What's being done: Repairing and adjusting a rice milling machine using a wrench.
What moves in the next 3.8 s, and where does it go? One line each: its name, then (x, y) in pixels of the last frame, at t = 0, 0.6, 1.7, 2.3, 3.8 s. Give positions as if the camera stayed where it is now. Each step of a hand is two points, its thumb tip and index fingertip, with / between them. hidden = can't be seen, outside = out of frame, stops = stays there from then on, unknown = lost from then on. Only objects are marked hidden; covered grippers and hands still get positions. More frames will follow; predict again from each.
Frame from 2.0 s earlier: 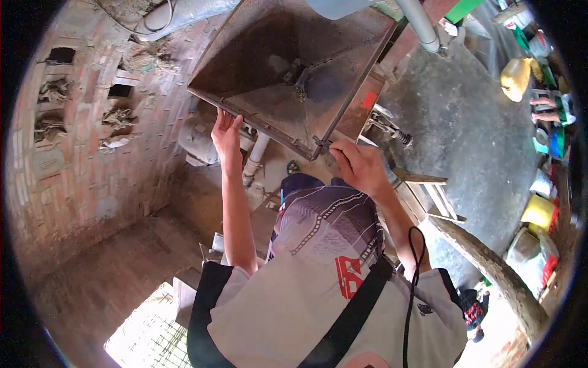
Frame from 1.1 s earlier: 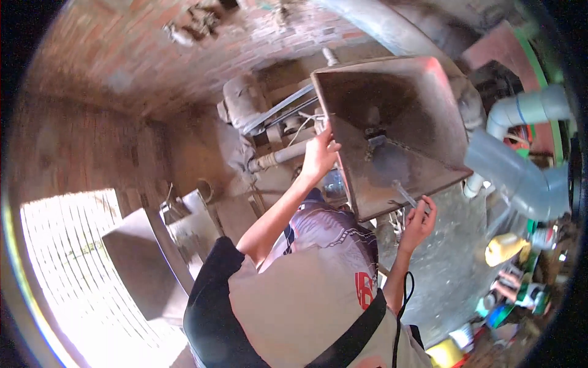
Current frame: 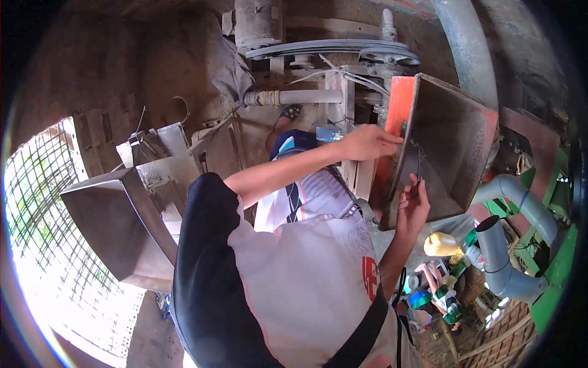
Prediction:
metal wrench: (419, 167) (424, 150) (426, 138) (442, 119) (432, 117)
left hand: (390, 151)/(395, 141) (241, 155)/(232, 148) (220, 161)/(205, 159) (213, 166)/(189, 172) (206, 162)/(193, 168)
right hand: (426, 185)/(419, 179) (429, 166)/(422, 159) (431, 156)/(424, 147) (448, 137)/(441, 128) (441, 135)/(435, 129)

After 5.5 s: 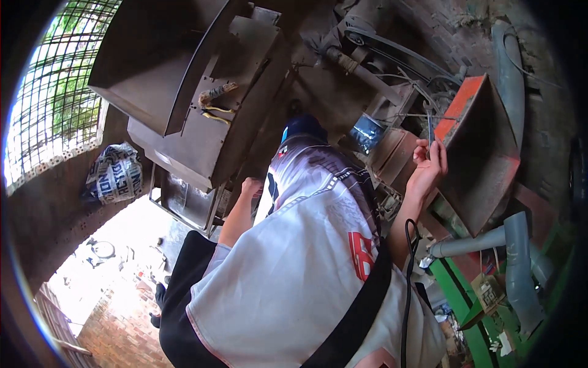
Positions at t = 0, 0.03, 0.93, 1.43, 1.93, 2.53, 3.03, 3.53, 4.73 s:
metal wrench: (430, 129) (430, 125) (348, 62) (306, 45) (296, 30) (286, 35) (281, 47) hidden hidden
left hand: (260, 182)/(260, 182) (260, 180)/(259, 179) (248, 145)/(247, 145) (248, 153)/(252, 154) (274, 125)/(271, 131) (273, 55)/(270, 58) (275, 55)/(267, 56) (273, 55)/(260, 53) (286, 58)/(284, 64)
right hand: (437, 142)/(433, 134) (437, 140)/(432, 133) (360, 67)/(353, 66) (312, 42)/(314, 44) (299, 28)/(302, 31) (291, 33)/(293, 35) (288, 43)/(289, 45) (263, 49)/(260, 48) (302, 75)/(301, 75)

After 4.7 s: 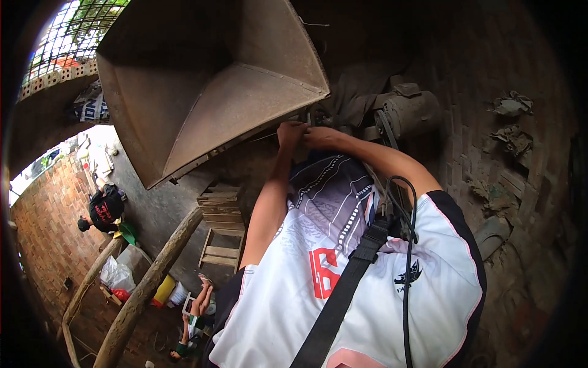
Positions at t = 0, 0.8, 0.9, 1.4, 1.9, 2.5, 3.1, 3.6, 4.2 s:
metal wrench: hidden (319, 110) (325, 110) (317, 124) (308, 130) hidden hidden (321, 113) hidden
left hand: (308, 123)/(303, 124) (305, 105)/(309, 108) (310, 104)/(314, 108) (307, 111)/(311, 119) (307, 118)/(303, 121) (290, 114)/(288, 118) (252, 120)/(245, 120) (315, 111)/(316, 115) (292, 111)/(297, 115)
right hand: (310, 145)/(310, 143) (339, 113)/(331, 105) (337, 112)/(334, 103) (319, 127)/(318, 123) (311, 133)/(309, 135) (316, 84)/(316, 82) (276, 142)/(274, 137) (323, 118)/(320, 111) (300, 81)/(301, 81)

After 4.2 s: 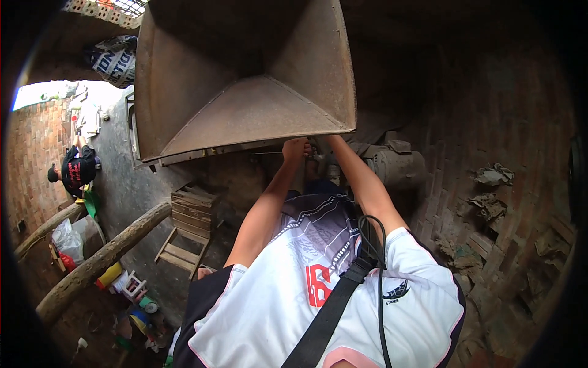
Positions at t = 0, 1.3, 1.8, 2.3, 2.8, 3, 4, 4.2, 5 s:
left hand: (307, 137)/(310, 143) (314, 131)/(316, 136) (291, 136)/(280, 129) (316, 136)/(318, 141) (272, 132)/(278, 137) (275, 143)/(275, 150) (288, 138)/(293, 143) (270, 135)/(274, 141) (312, 134)/(316, 136)
right hand: (322, 114)/(322, 114) (321, 116)/(321, 116) (287, 164)/(283, 155) (335, 142)/(335, 138) (280, 129)/(279, 122) (285, 161)/(285, 157) (300, 119)/(305, 114) (277, 136)/(279, 126) (331, 138)/(331, 137)

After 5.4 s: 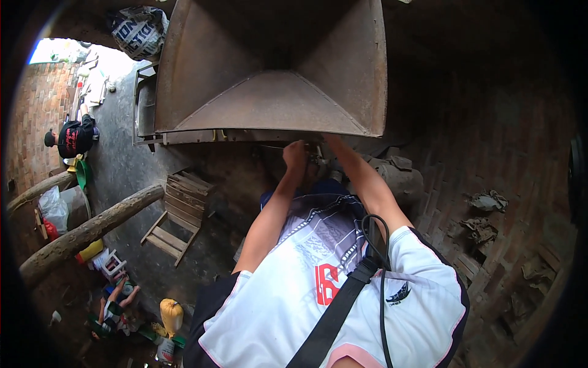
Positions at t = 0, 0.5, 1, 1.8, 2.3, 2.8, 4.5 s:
metal wrench: (328, 148) (319, 156) (332, 151) (337, 149) (339, 147) hidden hidden
left hand: (303, 141)/(307, 146) (318, 137)/(311, 135) (324, 139)/(321, 142) (302, 133)/(294, 128) (325, 133)/(329, 135) (274, 127)/(268, 127) (303, 137)/(300, 134)
right hand: (313, 118)/(315, 113) (314, 173)/(313, 168) (341, 158)/(344, 153) (296, 170)/(294, 165) (347, 139)/(347, 136) (289, 136)/(290, 129) (337, 145)/(336, 139)

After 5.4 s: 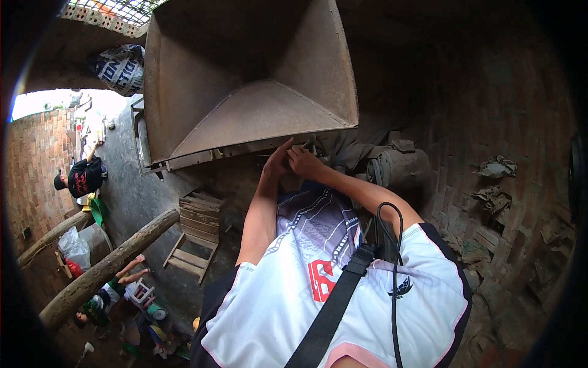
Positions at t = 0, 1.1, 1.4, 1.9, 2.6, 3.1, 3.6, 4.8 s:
metal wrench: hidden (271, 164) (262, 169) (265, 172) (264, 167) (266, 163) hidden (305, 140)
left hand: (290, 140)/(297, 147) (270, 169)/(274, 170) (262, 175)/(267, 175) (266, 176)/(271, 176) (264, 173)/(268, 174) (264, 171)/(269, 172) (269, 172)/(271, 174) (303, 150)/(301, 135)
right hand: (294, 165)/(292, 158) (313, 138)/(316, 135) (313, 140)/(313, 135) (325, 142)/(319, 137) (325, 136)/(325, 135) (323, 134)/(324, 123) (324, 137)/(329, 136) (317, 158)/(315, 157)

